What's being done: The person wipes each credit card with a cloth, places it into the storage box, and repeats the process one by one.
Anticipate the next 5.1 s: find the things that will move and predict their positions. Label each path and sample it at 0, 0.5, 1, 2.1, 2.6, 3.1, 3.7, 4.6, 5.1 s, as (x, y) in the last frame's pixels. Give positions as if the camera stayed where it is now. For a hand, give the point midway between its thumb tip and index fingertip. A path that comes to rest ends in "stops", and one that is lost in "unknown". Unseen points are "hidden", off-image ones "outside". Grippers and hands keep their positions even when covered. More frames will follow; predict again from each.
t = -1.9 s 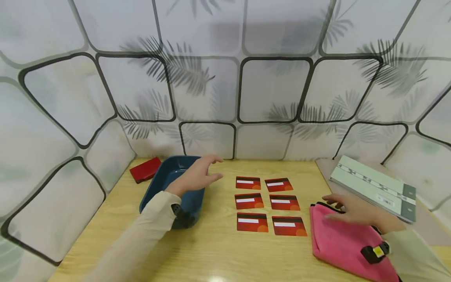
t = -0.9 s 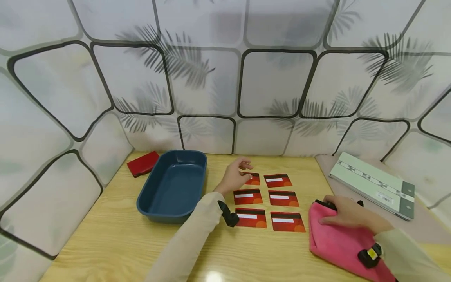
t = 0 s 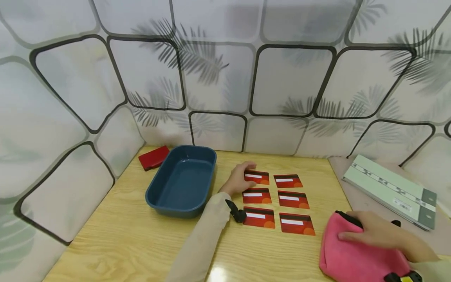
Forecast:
pink cloth with black trim: (358, 255) (349, 268) (340, 271) (332, 270) (326, 266) (321, 249) (308, 248) (303, 227) (301, 223)
red credit card: (256, 177) (256, 177) (258, 179) (258, 177) (254, 173) (262, 174) (272, 173) (280, 183) (275, 190)
left hand: (256, 173) (256, 178) (256, 177) (255, 176) (251, 171) (254, 168) (258, 164) (270, 179) (272, 192)
right hand: (336, 227) (324, 244) (312, 253) (304, 245) (301, 240) (306, 219) (291, 219) (285, 199) (281, 200)

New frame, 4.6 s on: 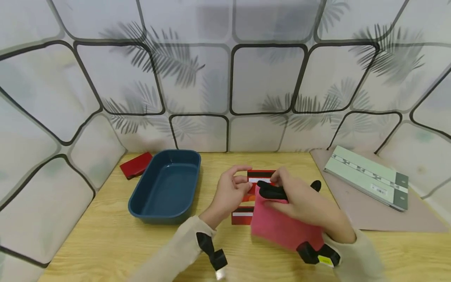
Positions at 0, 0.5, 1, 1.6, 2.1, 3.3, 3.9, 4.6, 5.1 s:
pink cloth with black trim: (285, 221) (284, 217) (284, 213) (297, 209) (304, 219) (283, 219) (291, 219) (317, 218) (298, 219)
red credit card: (262, 180) (258, 187) (257, 189) (257, 189) (252, 183) hidden (259, 195) (268, 188) (265, 195)
left hand: (253, 176) (255, 189) (255, 187) (245, 185) (239, 181) (256, 188) (255, 191) (252, 183) (258, 189)
right hand: (268, 195) (264, 196) (268, 190) (282, 187) (288, 191) (267, 189) (275, 190) (299, 195) (280, 196)

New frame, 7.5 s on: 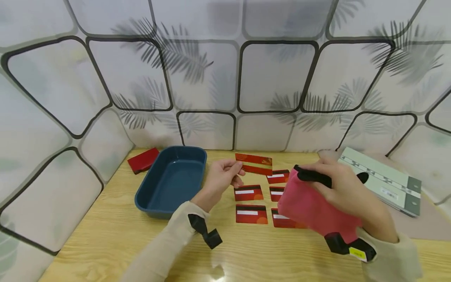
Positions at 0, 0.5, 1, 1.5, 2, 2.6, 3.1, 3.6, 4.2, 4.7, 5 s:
pink cloth with black trim: (317, 206) (313, 211) (304, 212) (290, 204) (287, 207) (292, 207) (313, 198) (324, 200) (299, 210) (292, 209) (294, 210)
red credit card: (254, 164) (261, 170) (266, 173) (262, 179) (264, 179) (264, 184) (269, 180) (267, 177) (269, 181) (266, 184) (264, 186)
left hand: (245, 165) (248, 169) (255, 171) (258, 179) (261, 182) (264, 183) (256, 180) (253, 175) (262, 178) (268, 181) (266, 181)
right hand: (302, 177) (295, 181) (285, 180) (275, 178) (273, 179) (279, 177) (296, 170) (311, 170) (286, 181) (277, 182) (279, 181)

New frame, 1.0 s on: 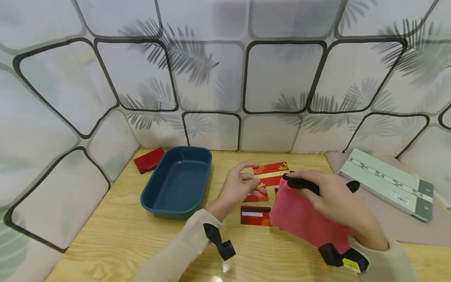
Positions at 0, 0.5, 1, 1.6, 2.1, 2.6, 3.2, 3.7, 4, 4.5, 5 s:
pink cloth with black trim: (310, 215) (296, 206) (293, 210) (298, 210) (320, 201) (331, 203) (305, 213) (298, 212) (300, 213) (310, 207) (333, 208)
red credit card: (271, 175) (267, 181) (269, 180) (269, 185) (274, 182) (272, 179) (275, 182) (271, 186) (269, 188) (269, 184) (267, 173)
left hand: (261, 172) (263, 180) (267, 183) (269, 185) (261, 181) (258, 176) (267, 179) (274, 183) (271, 183) (257, 178) (252, 171)
right hand: (291, 182) (281, 180) (278, 180) (284, 179) (303, 172) (318, 173) (292, 183) (283, 184) (285, 184) (294, 180) (311, 180)

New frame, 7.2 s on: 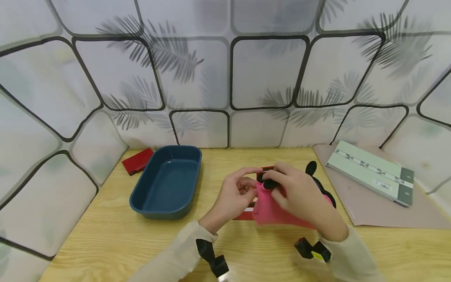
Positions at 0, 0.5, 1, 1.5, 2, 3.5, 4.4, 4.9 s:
pink cloth with black trim: (286, 205) (293, 208) (312, 191) (304, 194) (305, 195) (317, 188) (325, 189) (322, 193)
red credit card: hidden (260, 185) (260, 184) (236, 176) (193, 160) (180, 173) stops
left hand: (260, 180) (254, 182) (244, 181) (222, 173) (180, 159) (179, 165) (252, 163) (264, 167)
right hand: (270, 182) (278, 179) (295, 167) (296, 163) (295, 163) (310, 155) (320, 156) (315, 159)

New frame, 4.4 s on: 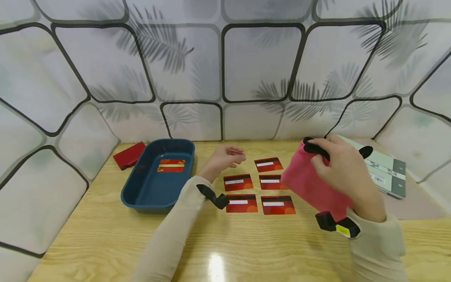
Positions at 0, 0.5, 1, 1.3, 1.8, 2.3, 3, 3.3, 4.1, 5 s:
pink cloth with black trim: (316, 182) (313, 186) (310, 187) (308, 189) (308, 190) (306, 189) (297, 192) (293, 197) (281, 201) (283, 210)
red credit card: (268, 164) (268, 164) (269, 164) (268, 164) (268, 164) (260, 155) (263, 158) (259, 161) (253, 165) (248, 179)
left hand: (245, 156) (257, 159) (259, 164) (259, 165) (258, 164) (254, 156) (257, 156) (257, 159) (257, 170) (256, 176)
right hand: (312, 149) (307, 151) (302, 153) (299, 155) (298, 156) (298, 156) (286, 159) (280, 165) (266, 172) (269, 176)

